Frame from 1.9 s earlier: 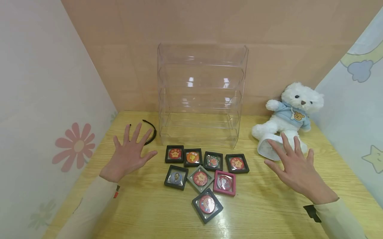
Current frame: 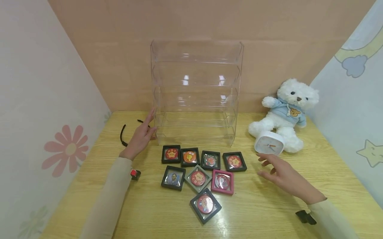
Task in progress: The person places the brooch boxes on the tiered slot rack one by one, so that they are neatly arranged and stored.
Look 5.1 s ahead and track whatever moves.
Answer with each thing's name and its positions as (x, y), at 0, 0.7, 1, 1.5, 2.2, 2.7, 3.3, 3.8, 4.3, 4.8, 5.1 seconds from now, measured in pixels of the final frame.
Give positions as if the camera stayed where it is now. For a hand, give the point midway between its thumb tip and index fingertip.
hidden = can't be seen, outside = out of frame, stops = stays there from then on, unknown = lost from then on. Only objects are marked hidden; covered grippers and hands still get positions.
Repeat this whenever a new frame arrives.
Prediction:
black brooch box with red and gold badge: (235, 161) (235, 161) (235, 161) (235, 162) (237, 162) (239, 162) (239, 158) (232, 149) (213, 135) (196, 121) (191, 115)
right hand: (261, 164) (250, 163) (246, 163) (244, 162) (248, 163) (251, 158) (252, 155) (246, 146) (226, 132) (207, 117) (202, 110)

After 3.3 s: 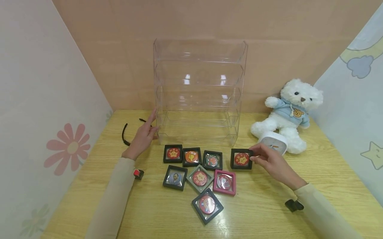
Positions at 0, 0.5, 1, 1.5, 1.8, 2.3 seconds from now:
black brooch box with red and gold badge: (241, 159) (235, 149) (216, 135) (199, 121) (194, 114) (185, 102)
right hand: (254, 156) (249, 147) (229, 132) (210, 117) (205, 110) (196, 96)

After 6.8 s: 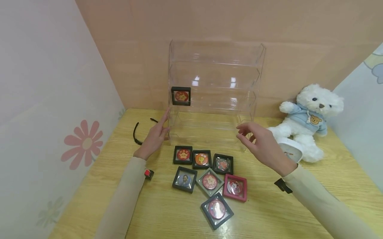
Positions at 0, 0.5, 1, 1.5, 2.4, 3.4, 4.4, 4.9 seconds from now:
right hand: (241, 133) (246, 155) (250, 174) (253, 184) (246, 193) (249, 195) (253, 188) (253, 184)

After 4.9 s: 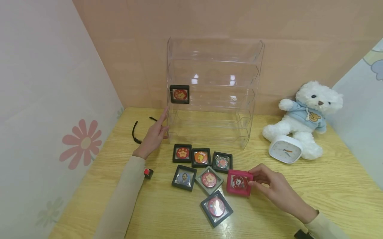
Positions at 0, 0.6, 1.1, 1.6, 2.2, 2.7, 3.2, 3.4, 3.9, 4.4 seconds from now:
pink brooch box: (239, 183) (237, 175) (233, 164) (226, 152) (219, 139) (215, 128) (210, 119) (209, 116) (205, 107) (203, 98)
right hand: (253, 182) (250, 174) (246, 164) (239, 152) (231, 139) (228, 127) (222, 117) (220, 113) (217, 105) (214, 95)

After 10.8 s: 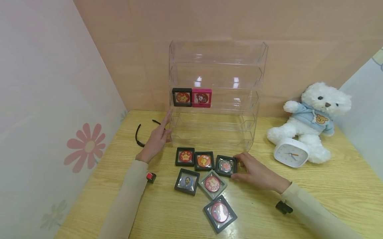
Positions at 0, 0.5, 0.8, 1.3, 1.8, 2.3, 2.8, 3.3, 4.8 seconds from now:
black brooch box with green and orange badge: (226, 166) (228, 166) (228, 166) (229, 166) (229, 166) (231, 162) (231, 153) (230, 143) (227, 103)
right hand: (236, 169) (238, 171) (239, 171) (241, 167) (241, 164) (243, 159) (245, 150) (245, 139) (242, 99)

